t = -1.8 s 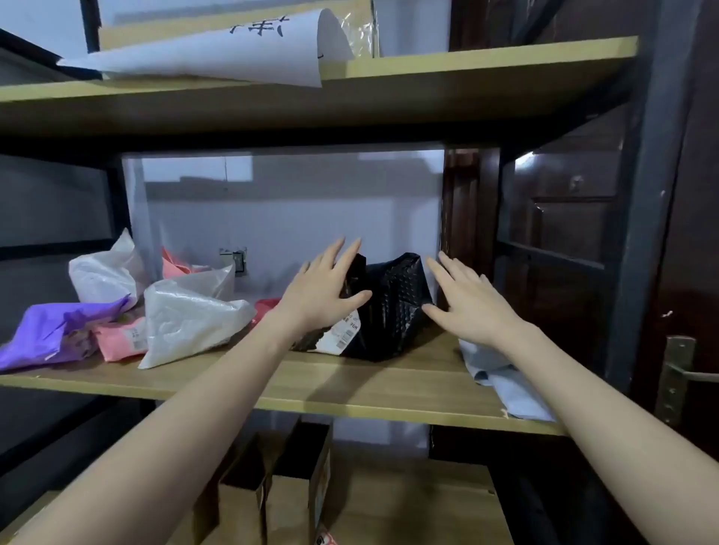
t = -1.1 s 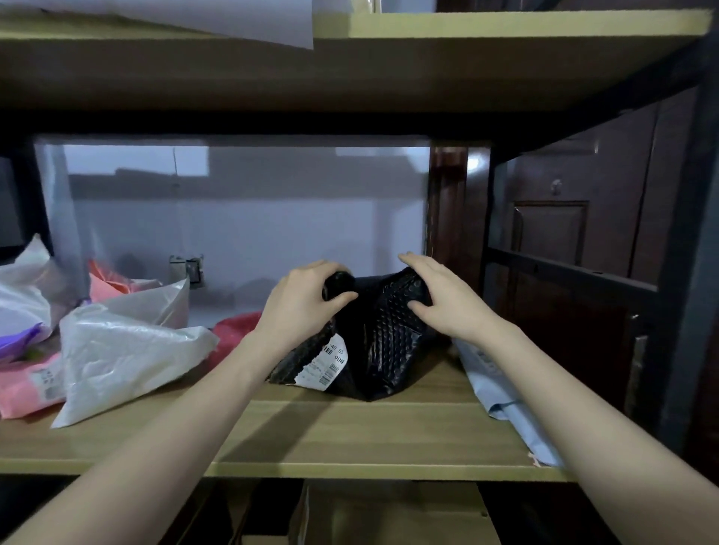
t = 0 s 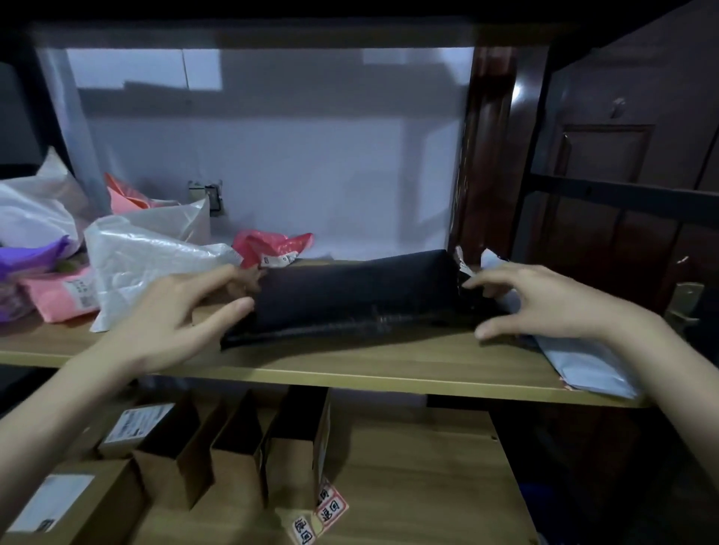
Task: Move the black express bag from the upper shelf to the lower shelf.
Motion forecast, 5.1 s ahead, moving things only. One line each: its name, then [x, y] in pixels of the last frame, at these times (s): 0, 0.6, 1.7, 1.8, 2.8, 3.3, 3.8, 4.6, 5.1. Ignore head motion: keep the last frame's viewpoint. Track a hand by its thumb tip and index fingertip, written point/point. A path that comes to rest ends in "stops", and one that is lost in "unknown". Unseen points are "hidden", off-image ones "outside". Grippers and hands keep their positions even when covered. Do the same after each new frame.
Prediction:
black bubble mailer bag: [357, 298] [363, 307] [352, 310] [348, 312] [413, 147] [466, 237] outside outside [437, 505]
left hand: [248, 296]/[257, 292] [357, 293]/[352, 268] [330, 402]/[357, 331] [321, 365]/[345, 329] [302, 208]/[297, 189] [266, 201]/[256, 217] [223, 544]/[192, 534] outside [411, 520]/[378, 461]
right hand: [468, 333]/[458, 290] [380, 283]/[384, 262] [358, 363]/[351, 305] [359, 374]/[354, 304] [503, 204]/[497, 187] [610, 219]/[604, 182] [503, 501]/[520, 457] outside [479, 515]/[487, 474]

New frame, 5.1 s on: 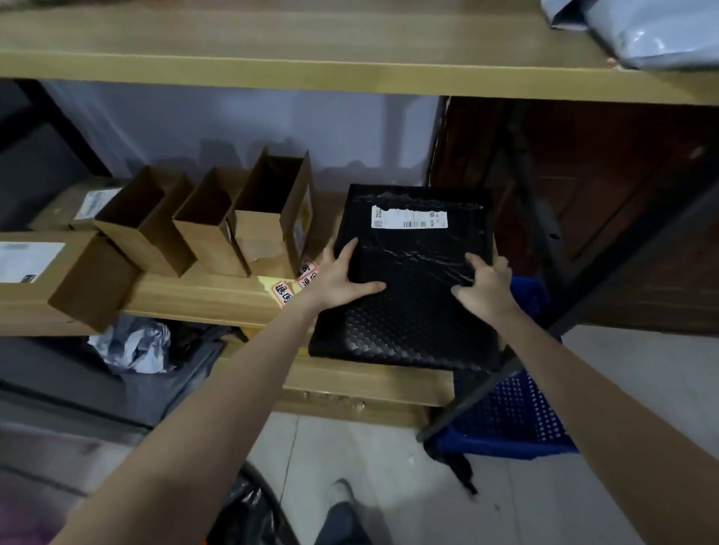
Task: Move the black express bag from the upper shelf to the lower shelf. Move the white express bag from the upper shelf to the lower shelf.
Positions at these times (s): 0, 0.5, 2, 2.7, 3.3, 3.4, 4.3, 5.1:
black bubble mailer bag: [412, 275] [411, 283] [408, 265] [409, 261] [409, 248] stops
left hand: [383, 284]/[355, 238] [385, 279]/[383, 252] [387, 336]/[387, 299] [392, 317]/[392, 276] [383, 274]/[405, 153] [356, 231]/[378, 73] outside unknown
right hand: [452, 283]/[469, 251] [442, 281]/[456, 256] [436, 334]/[416, 295] [420, 310]/[421, 266] [473, 232]/[440, 122] [491, 169]/[438, 22] outside outside

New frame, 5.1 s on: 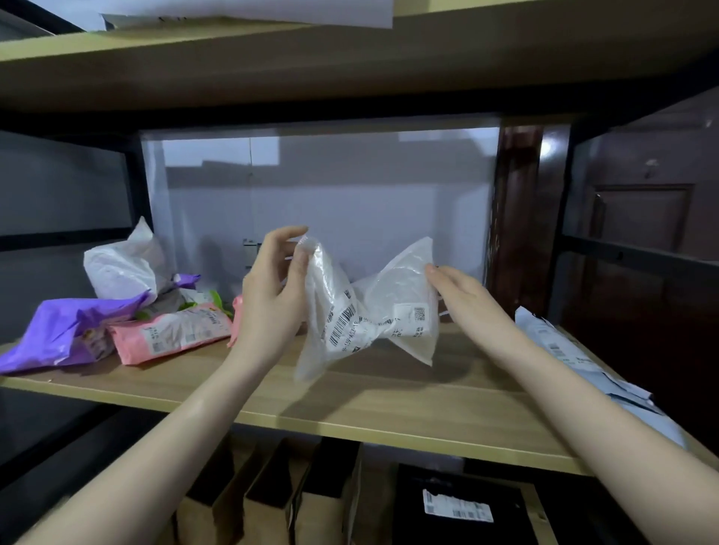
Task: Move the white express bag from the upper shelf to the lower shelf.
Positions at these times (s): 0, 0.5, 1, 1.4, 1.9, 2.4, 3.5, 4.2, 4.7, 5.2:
white padded express bag: [365, 315] [422, 308] [414, 315] [412, 356] [406, 375] [405, 377] [402, 377] [446, 411] [575, 398] outside
left hand: [308, 246]/[312, 231] [378, 269]/[376, 297] [343, 252]/[343, 272] [367, 310]/[341, 285] [408, 352]/[401, 330] [401, 363]/[400, 338] [405, 364]/[399, 340] [404, 436]/[412, 423] [410, 408]/[314, 313] outside/[447, 523]
right hand: [424, 265]/[414, 283] [466, 270]/[487, 291] [473, 264]/[496, 276] [469, 307]/[488, 296] [410, 351]/[410, 329] [409, 362]/[406, 340] [407, 364]/[406, 349] [458, 448]/[434, 419] [637, 432]/[659, 395] outside

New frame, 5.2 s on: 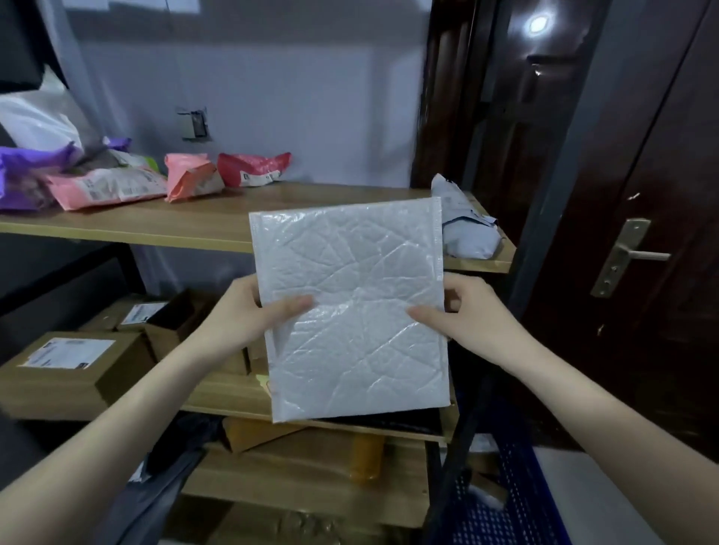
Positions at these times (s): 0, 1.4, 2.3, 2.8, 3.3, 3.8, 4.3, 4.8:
white padded express bag: [354, 309] [378, 380] [381, 380] [377, 362] stops
white padded express bag: [45, 120] [45, 120] [45, 120] [45, 120] [45, 120] [45, 120] [45, 120] [85, 133]
left hand: [313, 298]/[320, 283] [363, 369]/[363, 347] [369, 374]/[366, 345] [353, 366]/[361, 324] [314, 275]/[324, 238] [200, 191]/[209, 164] [54, 137]/[52, 114] [64, 119]/[48, 92]
right hand: [407, 305]/[402, 289] [385, 377]/[395, 353] [382, 377]/[395, 349] [384, 365]/[377, 324] [361, 278]/[345, 242] [269, 195]/[256, 162] [166, 158]/[150, 135] [153, 138]/[138, 118]

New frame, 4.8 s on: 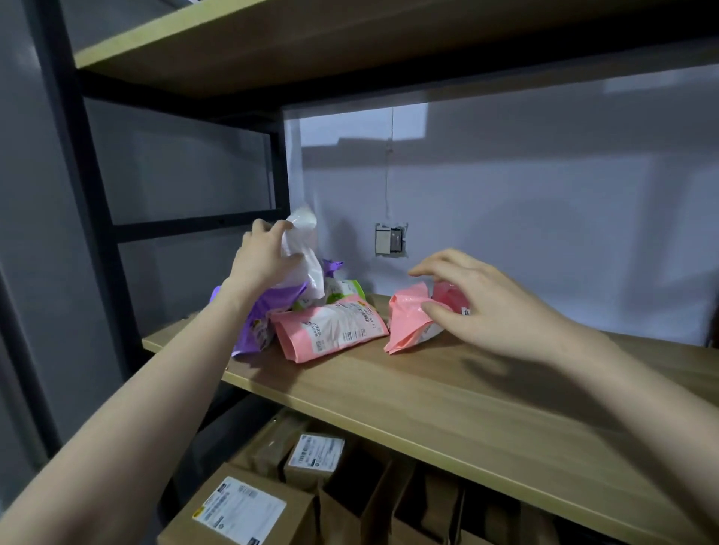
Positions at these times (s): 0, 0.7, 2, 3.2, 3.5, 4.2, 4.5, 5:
white padded express bag: [298, 253] [423, 226] [630, 377] [621, 447] [617, 445] [637, 452] [690, 507] outside
left hand: [300, 254]/[290, 228] [401, 216]/[413, 194] [631, 293]/[594, 337] [644, 419]/[634, 377] [642, 428]/[632, 391] [666, 417]/[643, 390] outside outside
right hand: [421, 301]/[403, 273] [469, 223]/[472, 212] outside [666, 436]/[632, 381] [659, 446]/[626, 395] [661, 455]/[627, 406] [716, 520]/[660, 449] outside

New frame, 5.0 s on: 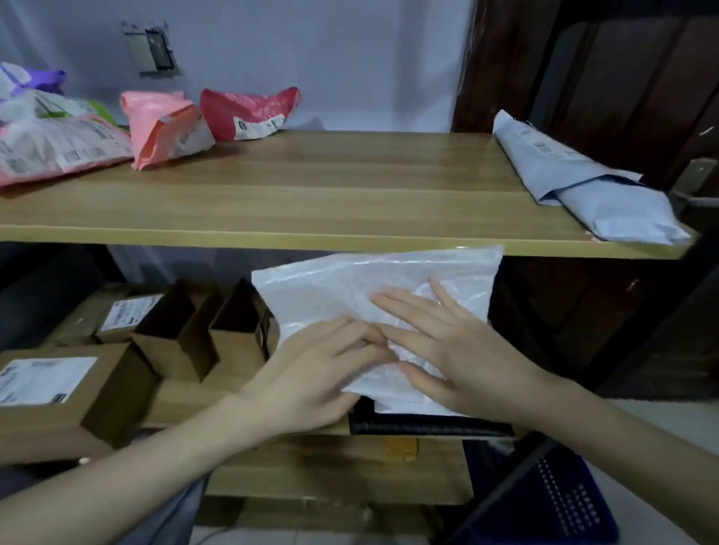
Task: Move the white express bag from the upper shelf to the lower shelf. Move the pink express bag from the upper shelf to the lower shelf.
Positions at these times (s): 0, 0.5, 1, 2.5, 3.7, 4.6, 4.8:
white padded express bag: [382, 315] [404, 341] [408, 354] [421, 364] [361, 303] hidden hidden
small pink express bag: [164, 127] [164, 127] [164, 127] [164, 127] [164, 127] [268, 82] [318, 66]
left hand: [355, 379]/[393, 353] [367, 314]/[367, 314] [375, 342]/[374, 338] [413, 386]/[413, 338] [152, 84]/[163, 69] [219, 19]/outside [264, 15]/outside
right hand: [397, 361]/[372, 328] [450, 304]/[425, 327] [447, 366]/[469, 326] [424, 388]/[422, 340] [260, 109]/[244, 71] [329, 18]/[335, 11] [367, 8]/[360, 44]

